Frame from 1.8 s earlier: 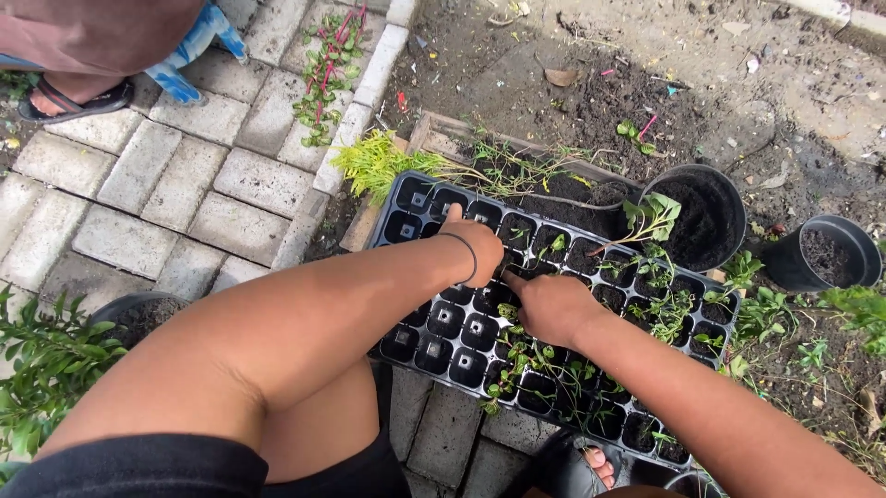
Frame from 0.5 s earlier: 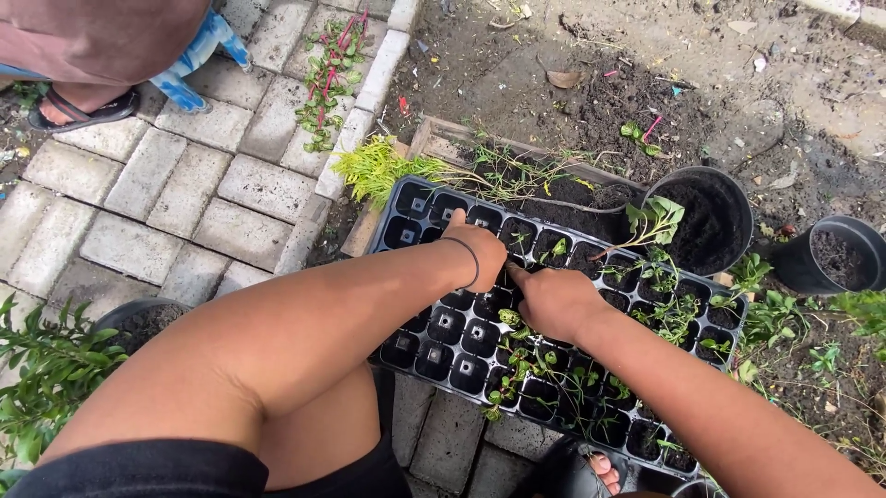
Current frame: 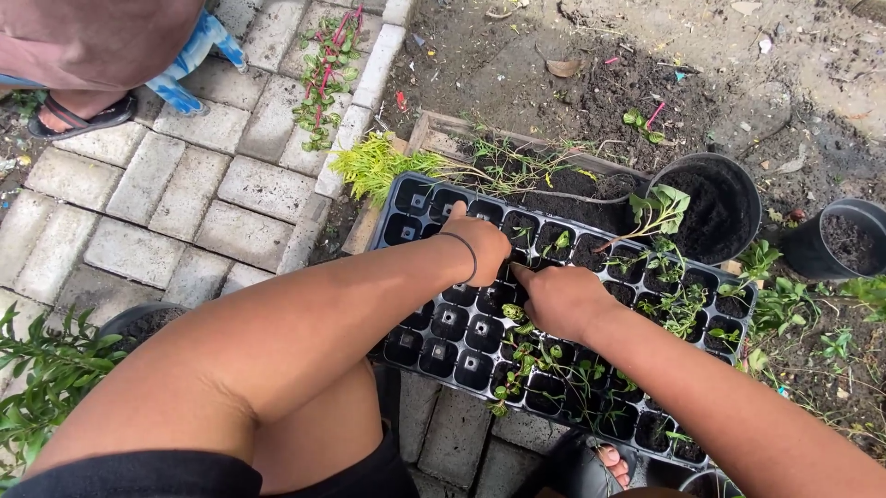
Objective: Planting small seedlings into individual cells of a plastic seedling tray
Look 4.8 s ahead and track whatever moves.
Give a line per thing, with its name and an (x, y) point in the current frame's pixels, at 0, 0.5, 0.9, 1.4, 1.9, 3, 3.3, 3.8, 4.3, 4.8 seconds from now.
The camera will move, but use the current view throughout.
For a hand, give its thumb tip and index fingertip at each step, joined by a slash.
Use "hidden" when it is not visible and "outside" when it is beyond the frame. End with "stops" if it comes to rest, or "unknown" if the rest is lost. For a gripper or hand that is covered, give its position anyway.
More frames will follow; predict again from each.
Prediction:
thin green seedling cutting: (533, 163) (533, 163) (533, 163) (533, 163) (513, 176) (593, 189) (596, 188) (584, 183) (589, 158) (584, 183)
left hand: (501, 267)/(490, 264) (500, 261)/(494, 254) (493, 250)/(486, 257) (476, 150)/(461, 174) (474, 176)/(483, 182) (586, 186)/(593, 176) (585, 186)/(595, 178) (575, 184)/(582, 175) (567, 172)/(576, 160) (570, 183)/(578, 169)
right hand: (534, 306)/(521, 274) (540, 303)/(523, 273) (614, 229)/(591, 218) (575, 197)/(566, 175) (535, 191)/(529, 185) (629, 196)/(619, 187) (620, 198)/(612, 186) (617, 191)/(598, 189) (641, 165)/(627, 165) (620, 181)/(611, 177)

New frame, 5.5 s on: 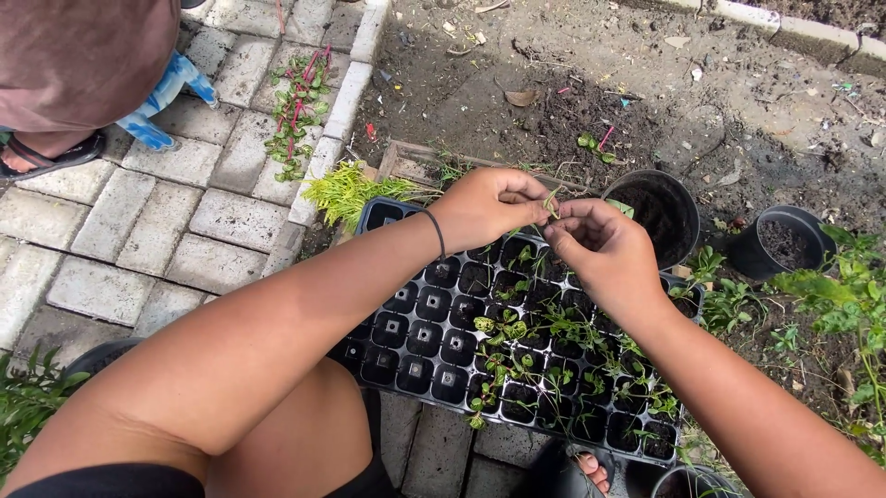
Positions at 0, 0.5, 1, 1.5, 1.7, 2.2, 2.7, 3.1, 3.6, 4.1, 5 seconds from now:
thin green seedling cutting: (550, 206) (542, 213) (543, 209) (553, 213) (552, 216) (546, 227) (537, 226) (543, 239) (535, 234) (542, 224) (545, 207)
left hand: (541, 209)/(550, 198) (542, 217)/(548, 203) (544, 220)/(547, 205) (557, 222)/(561, 212) (552, 225)/(556, 218) (541, 232)/(548, 231) (538, 243)/(540, 239) (535, 244)/(537, 234) (535, 239)/(531, 240) (538, 221)/(543, 216) (539, 204)/(547, 199)
right hand: (553, 236)/(554, 212) (566, 221)/(562, 215) (557, 220)/(560, 219) (568, 217)/(573, 222) (568, 222)/(569, 225) (563, 231)/(562, 226) (553, 236)/(557, 235) (578, 208)/(569, 196) (542, 248)/(523, 215) (553, 223)/(550, 219) (562, 208)/(557, 198)

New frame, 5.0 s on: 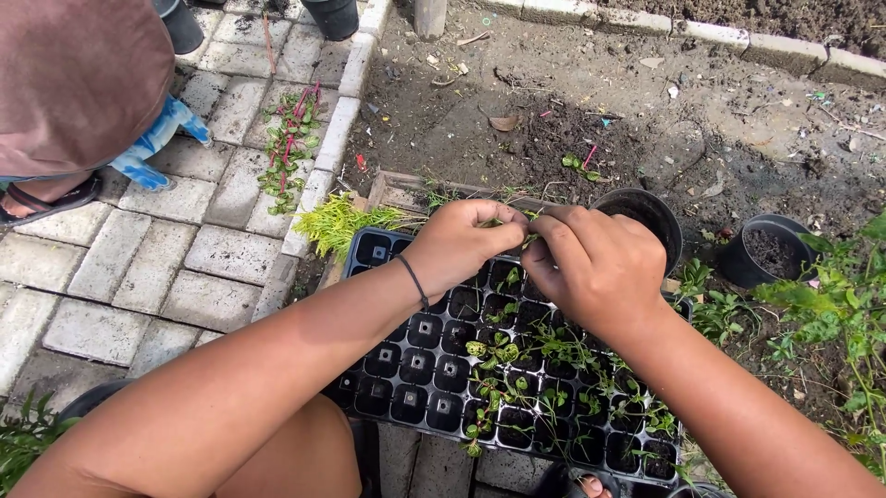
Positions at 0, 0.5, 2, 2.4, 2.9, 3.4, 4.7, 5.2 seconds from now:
thin green seedling cutting: (527, 232) (545, 208) (538, 211) (544, 208) (547, 223) (529, 272) (528, 239) (527, 234)
left hand: (523, 230)/(531, 224) (533, 225)/(541, 207) (549, 216)/(550, 234) (555, 217)/(550, 240) (536, 222)/(533, 214) (530, 285)/(531, 265) (530, 249)/(528, 229) (516, 226)/(519, 209)
right hand: (544, 233)/(537, 224) (573, 217)/(567, 216) (550, 221)/(555, 216) (553, 219)/(561, 219) (584, 249)/(573, 231) (525, 303)/(527, 269) (534, 258)/(537, 253) (541, 256)/(541, 254)

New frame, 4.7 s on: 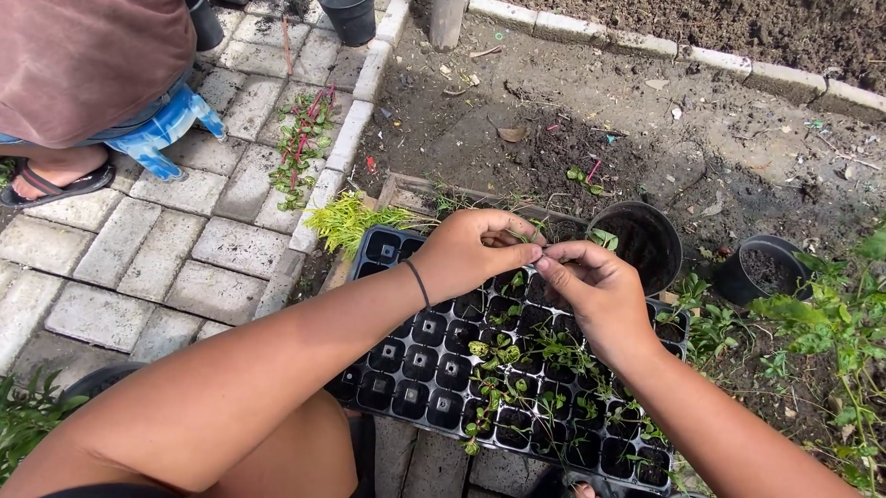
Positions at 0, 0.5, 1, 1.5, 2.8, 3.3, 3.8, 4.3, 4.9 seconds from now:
thin green seedling cutting: (537, 241) (535, 237) (527, 256) (516, 271) (478, 262) (473, 262) (470, 276) (460, 294) (475, 301)
left hand: (539, 250)/(537, 232) (527, 227)/(529, 212) (532, 270)/(535, 257) (525, 287)/(526, 274) (487, 276)/(490, 269) (480, 267)/(486, 264) (474, 284)/(479, 281) (464, 308)/(470, 307) (476, 305)/(472, 306)
right hand: (541, 259)/(544, 255) (548, 259)/(547, 257) (533, 281)/(527, 286) (660, 227)/(658, 217) (583, 254)/(587, 247) (593, 261)/(587, 262) (584, 262)/(609, 278) (598, 274)/(615, 286) (618, 257)/(621, 246)

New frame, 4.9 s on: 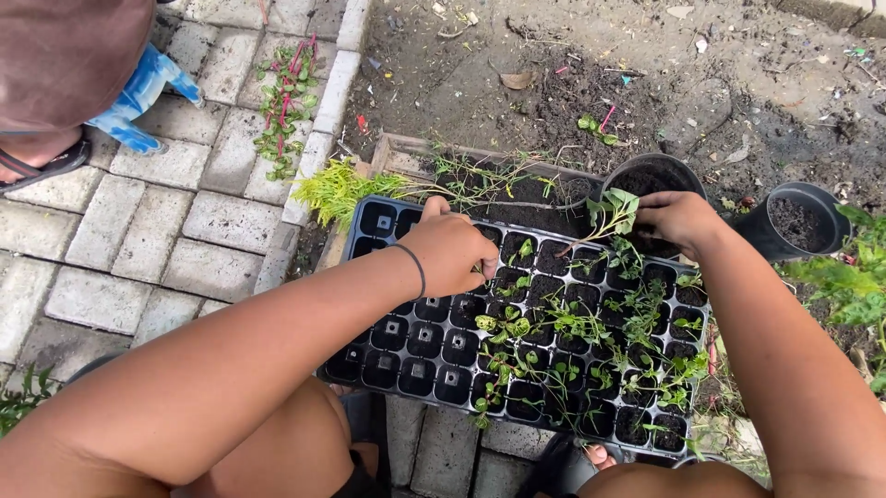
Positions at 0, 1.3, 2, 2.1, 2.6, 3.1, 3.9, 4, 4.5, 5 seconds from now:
handful of dark soil: (642, 221) (491, 312) (487, 313) (487, 313) (489, 303) (487, 320) hidden hidden hidden hidden
left hand: (483, 276)/(479, 277) (475, 296)/(459, 306) (469, 298)/(466, 304) (468, 300)/(465, 305) (468, 300)/(458, 306) (496, 307)/(463, 308) (491, 305)/(469, 307) (481, 303)/(476, 303) (481, 304)/(498, 300) (450, 303)/(451, 310)
right hand: (636, 214)/(639, 201) (483, 316)/(487, 299) (487, 319)/(486, 295) (489, 322)/(487, 296) (500, 321)/(488, 283) (506, 336)/(493, 312) (515, 344)/(493, 321) (515, 346)/(491, 325) (513, 353)/(487, 335) (512, 348)/(487, 328)

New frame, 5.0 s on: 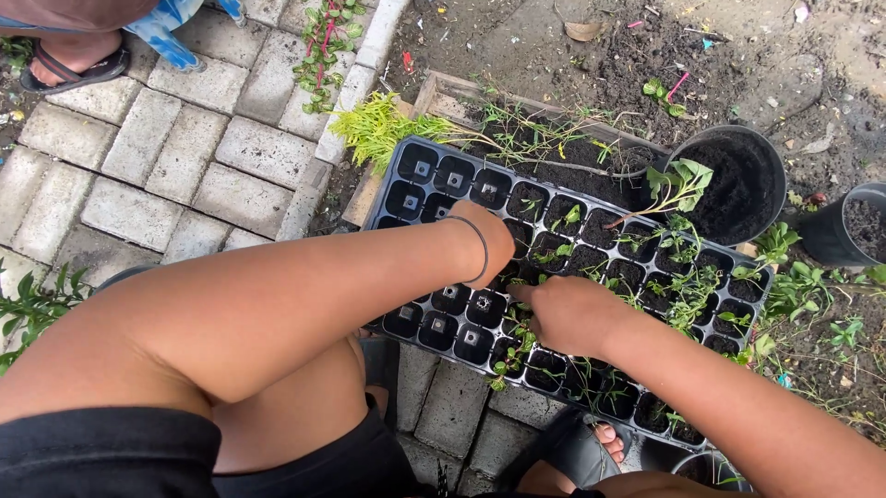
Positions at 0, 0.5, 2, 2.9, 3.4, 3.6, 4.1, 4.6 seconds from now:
left hand: (478, 261)/(479, 268) (465, 280)/(465, 286) (476, 265)/(471, 275) (474, 268)/(470, 277) (471, 260)/(467, 276) (470, 260)/(468, 279) (466, 264)/(468, 281) (469, 268)/(474, 274)
right hand: (540, 315)/(516, 291) (530, 325)/(506, 292) (534, 300)/(519, 276) stops

